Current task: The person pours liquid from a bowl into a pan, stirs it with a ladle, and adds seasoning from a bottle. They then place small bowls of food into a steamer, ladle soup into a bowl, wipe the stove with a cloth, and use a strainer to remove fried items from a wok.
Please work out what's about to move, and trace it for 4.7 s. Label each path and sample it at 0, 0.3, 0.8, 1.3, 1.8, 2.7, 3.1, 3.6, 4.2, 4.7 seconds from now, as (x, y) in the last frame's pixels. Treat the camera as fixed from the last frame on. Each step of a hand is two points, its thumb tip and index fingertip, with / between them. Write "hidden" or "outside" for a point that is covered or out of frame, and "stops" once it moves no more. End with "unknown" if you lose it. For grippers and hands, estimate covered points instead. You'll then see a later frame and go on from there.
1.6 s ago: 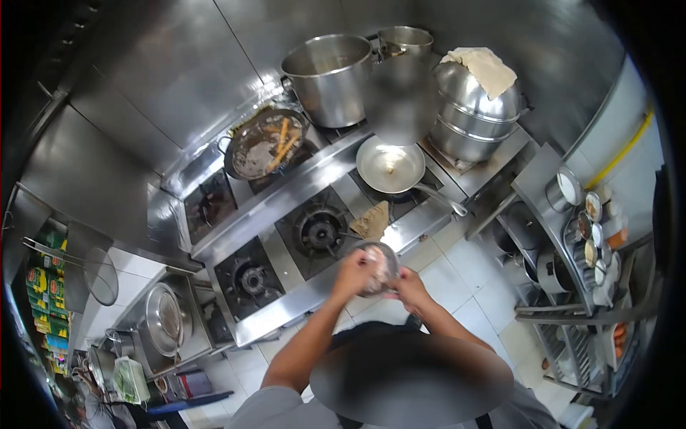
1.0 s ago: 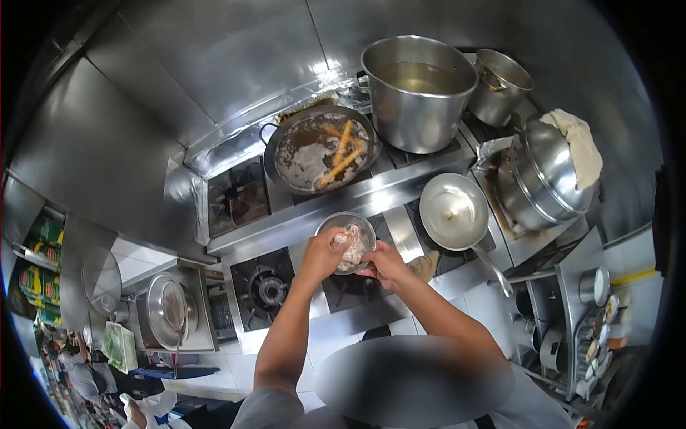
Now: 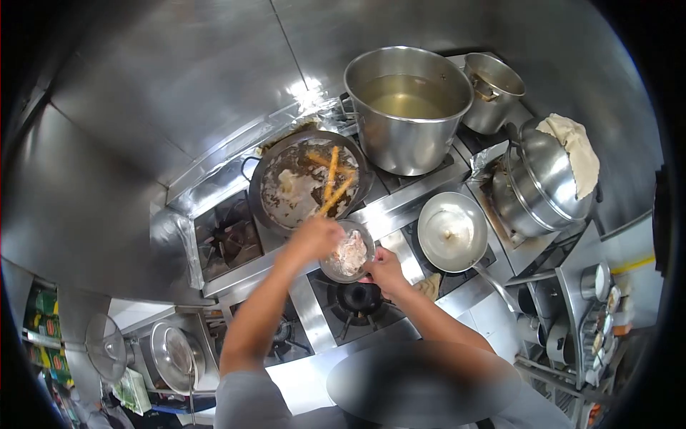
small steel bowl: (346, 251) (331, 269) (333, 245) (354, 241) (324, 260) (325, 265) (321, 256) (345, 287) (301, 388) (228, 420)
floured meat piece: hidden (328, 261) (290, 196) hidden hidden hidden hidden hidden hidden hidden
floured meat piece: hidden hidden hidden hidden (311, 255) (282, 201) hidden hidden hidden hidden
floured meat piece: hidden hidden hidden hidden (328, 268) (333, 268) (288, 214) (287, 229) hidden hidden
left hand: (337, 228)/(334, 224) (330, 261)/(323, 257) (288, 192)/(284, 194) (319, 201)/(315, 199) (307, 254)/(300, 251) (336, 277)/(327, 273) (283, 220)/(282, 212) (265, 235)/(266, 223) (241, 419)/(244, 416) (170, 420)/(172, 420)
right hand: (362, 263)/(369, 261) (345, 277)/(352, 273) (350, 255)/(348, 246) (369, 253)/(373, 250) (339, 270)/(339, 261) (343, 278)/(350, 276) (335, 268)/(334, 261) (359, 302)/(357, 292) (318, 398)/(313, 384) outside/(232, 417)

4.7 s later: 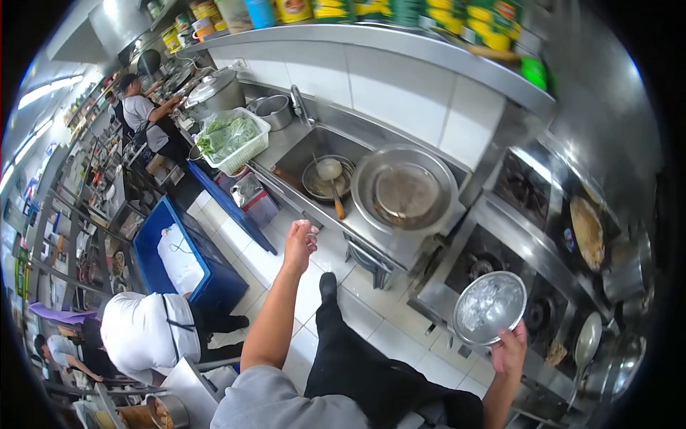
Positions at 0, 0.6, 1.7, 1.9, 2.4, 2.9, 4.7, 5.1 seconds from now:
small steel bowl: (490, 308) (327, 152) (313, 147) (312, 150) (318, 147) (323, 149) (340, 414) (330, 406)
left hand: (308, 219)/(309, 222) (306, 118)/(306, 113) (319, 157)/(320, 151) (324, 154)/(326, 149) (319, 159)/(321, 142) (324, 165)/(329, 155) (305, 150)/(306, 139) (318, 127)/(321, 118)
right hand: (501, 327)/(505, 309) (337, 152)/(341, 149) (313, 140)/(320, 145) (317, 142)/(324, 139) (319, 140)/(322, 139) (328, 144)/(331, 134) (340, 418)/(340, 410) (324, 406)/(331, 402)

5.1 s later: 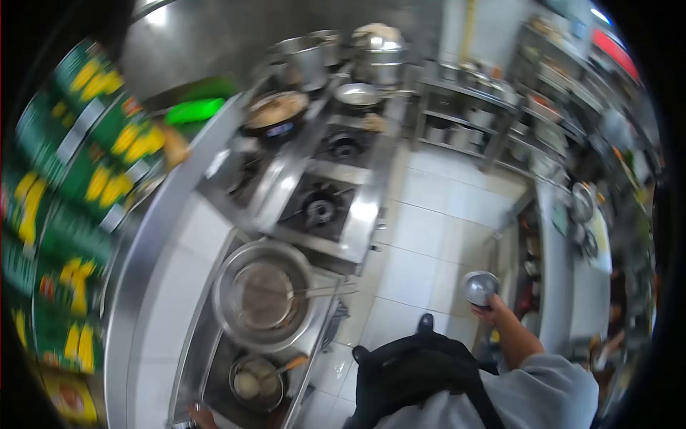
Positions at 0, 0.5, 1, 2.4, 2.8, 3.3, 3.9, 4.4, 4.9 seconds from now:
small steel bowl: (480, 289) (527, 265) (592, 246) hidden hidden hidden hidden hidden hidden
brown wiping cloth: (373, 123) (373, 123) (373, 123) (361, 205) (303, 257) (296, 180) (312, 178) (345, 185) (349, 193)
left hand: (203, 400)/(191, 397) (320, 288)/(309, 279) (357, 328)/(354, 334) (376, 198)/(362, 195) (315, 246)/(300, 248) (304, 168)/(300, 166) (321, 169)/(314, 164) (353, 177)/(344, 169) (360, 182)/(351, 176)
right hand: (483, 292)/(476, 291) (526, 275)/(520, 272) (591, 249)/(589, 248) (481, 157)/(481, 159) (459, 154)/(459, 156) (459, 159)/(459, 161) (458, 160)/(457, 162) (467, 173)/(468, 175) (465, 164)/(464, 166)

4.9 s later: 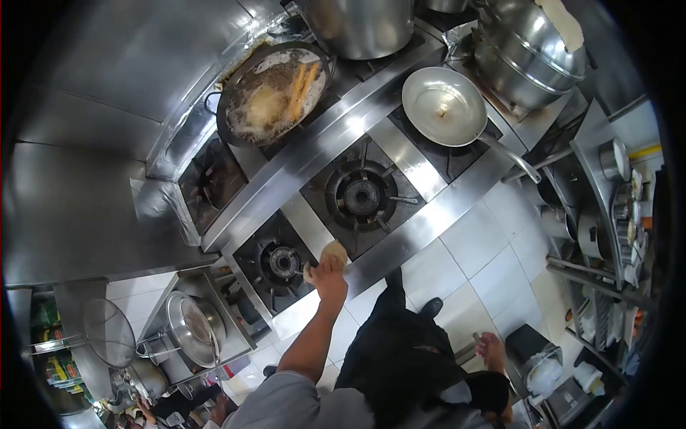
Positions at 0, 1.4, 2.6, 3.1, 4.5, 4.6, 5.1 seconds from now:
brown wiping cloth: (330, 257) (361, 138) (375, 254) stops
long-handled mesh strainer: (197, 324) (197, 324) (192, 321) (171, 387) (180, 347) (174, 343) (207, 338)
left hand: (337, 271)/(333, 255) (389, 139)/(386, 124) (222, 361)/(227, 366) (231, 405)/(227, 399) (206, 383)/(194, 378) (208, 381)/(197, 380) (249, 408)/(254, 399)
right hand: (484, 333)/(483, 331) (477, 343)/(477, 345) (508, 234)/(506, 232) (484, 275)/(482, 273) (408, 334)/(406, 326) (412, 337)/(412, 330) (401, 343)/(404, 339)

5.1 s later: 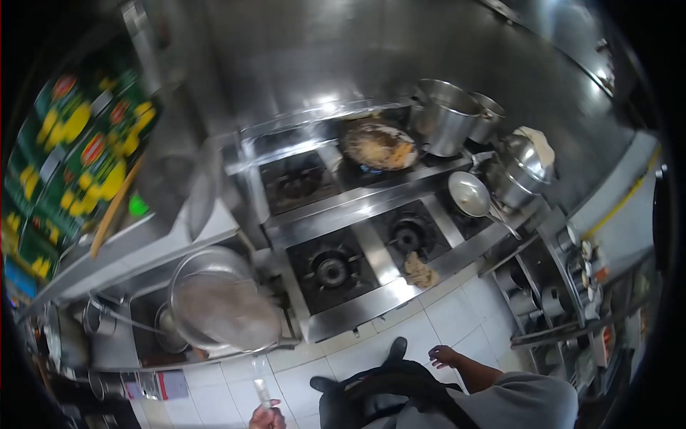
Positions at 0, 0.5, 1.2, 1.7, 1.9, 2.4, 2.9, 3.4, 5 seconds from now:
long-handled mesh strainer: (230, 311) (394, 126) (378, 138) (386, 136) (378, 129) (390, 111) (397, 125) (404, 143) hidden
left hand: (262, 408)/(272, 397) (374, 177)/(371, 173) (351, 159)/(352, 162) (360, 159)/(362, 160) (353, 154)/(356, 156) (368, 134)/(362, 126) (361, 139)/(360, 139) (371, 156)/(372, 157) unknown
right hand: (429, 352)/(428, 352) (492, 328)/(489, 329) (480, 374)/(477, 374) (506, 327)/(503, 327) (505, 326)/(501, 326) (489, 350)/(486, 350) (495, 349)/(492, 349) (496, 344)/(494, 344) unknown

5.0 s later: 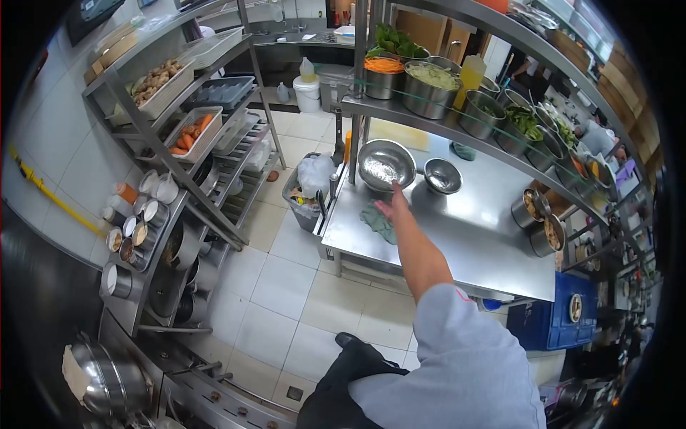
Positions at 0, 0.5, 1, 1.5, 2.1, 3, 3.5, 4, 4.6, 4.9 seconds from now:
medium steel mixing bowl: hidden (386, 170) (319, 220) outside outside (247, 360) (340, 245) (399, 166) hidden hidden
bunch of fried spring rolls: hidden outside hidden hidden outside (252, 348) (338, 248) (402, 167) hidden hidden

